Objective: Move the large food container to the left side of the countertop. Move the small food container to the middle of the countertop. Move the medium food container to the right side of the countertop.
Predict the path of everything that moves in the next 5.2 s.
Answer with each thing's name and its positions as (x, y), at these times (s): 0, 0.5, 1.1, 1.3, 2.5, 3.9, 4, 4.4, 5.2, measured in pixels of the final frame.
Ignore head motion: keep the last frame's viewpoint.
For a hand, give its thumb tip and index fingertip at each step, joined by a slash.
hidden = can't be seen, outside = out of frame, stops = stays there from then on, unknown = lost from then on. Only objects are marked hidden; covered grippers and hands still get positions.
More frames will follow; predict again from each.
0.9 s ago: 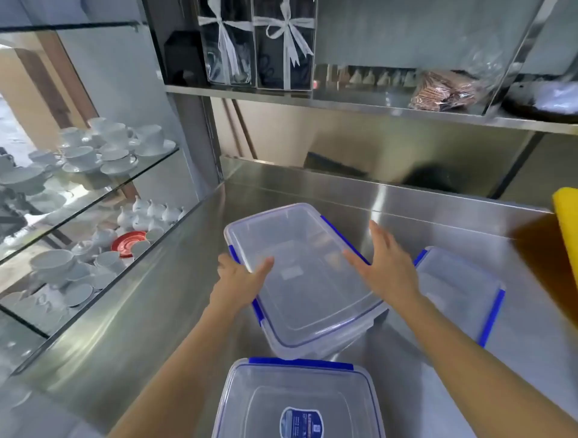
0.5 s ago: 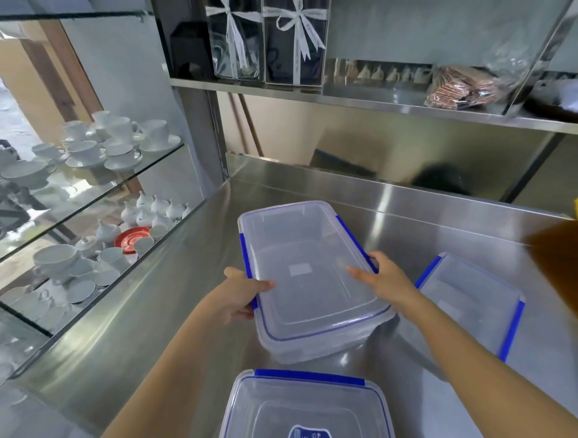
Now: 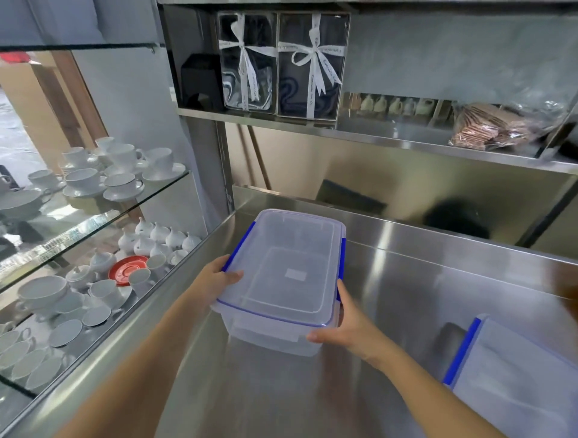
large clear food container with blue clips: (284, 274) (274, 247) (269, 246) stops
small clear food container with blue clips: (519, 384) (519, 384) (519, 384) (519, 384) (382, 267) stops
medium clear food container with blue label: outside outside outside outside hidden outside outside (398, 393) (472, 379)
left hand: (242, 275)/(244, 261) (232, 241)/(236, 233) (387, 269)/(368, 238) (486, 362)/(433, 297) (374, 276)/(353, 261) outside outside (364, 405)/(316, 355) (469, 429)/(441, 374)
right hand: (302, 340)/(321, 272) (280, 292)/(310, 241) (399, 288)/(430, 265) (485, 340)/(562, 330) (386, 269)/(403, 261) outside/(343, 412) outside/(340, 431) outside/(460, 424) outside/(521, 401)

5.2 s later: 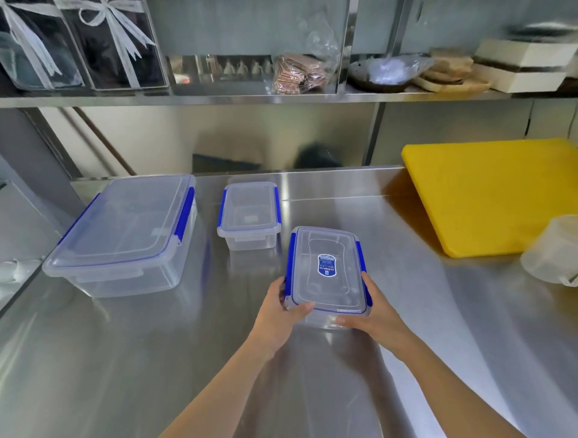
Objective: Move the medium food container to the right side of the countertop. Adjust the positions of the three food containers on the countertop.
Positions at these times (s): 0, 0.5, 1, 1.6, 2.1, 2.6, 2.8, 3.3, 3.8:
large clear food container with blue clips: (128, 232) (128, 232) (128, 232) (128, 232) (128, 232) (128, 232) (128, 232) (128, 232) (150, 236)
small clear food container with blue clips: (250, 213) (250, 213) (250, 213) (250, 213) (252, 211) (279, 208) stops
medium clear food container with blue label: (327, 273) (326, 224) (346, 210) (383, 207) stops
left hand: (313, 303)/(294, 276) (321, 239)/(310, 225) (344, 220)/(332, 209) (363, 199)/(336, 191) (231, 209)/(209, 207) (265, 212)/(260, 206) (266, 211)/(262, 206) (117, 201)/(97, 198) (114, 226)/(92, 222)
right hand: (331, 318)/(341, 269) (334, 247)/(340, 216) (359, 226)/(364, 201) (408, 205)/(418, 191) (270, 203)/(287, 196) (288, 213)/(296, 198) (288, 212)/(298, 198) (200, 204)/(217, 191) (159, 234)/(187, 211)

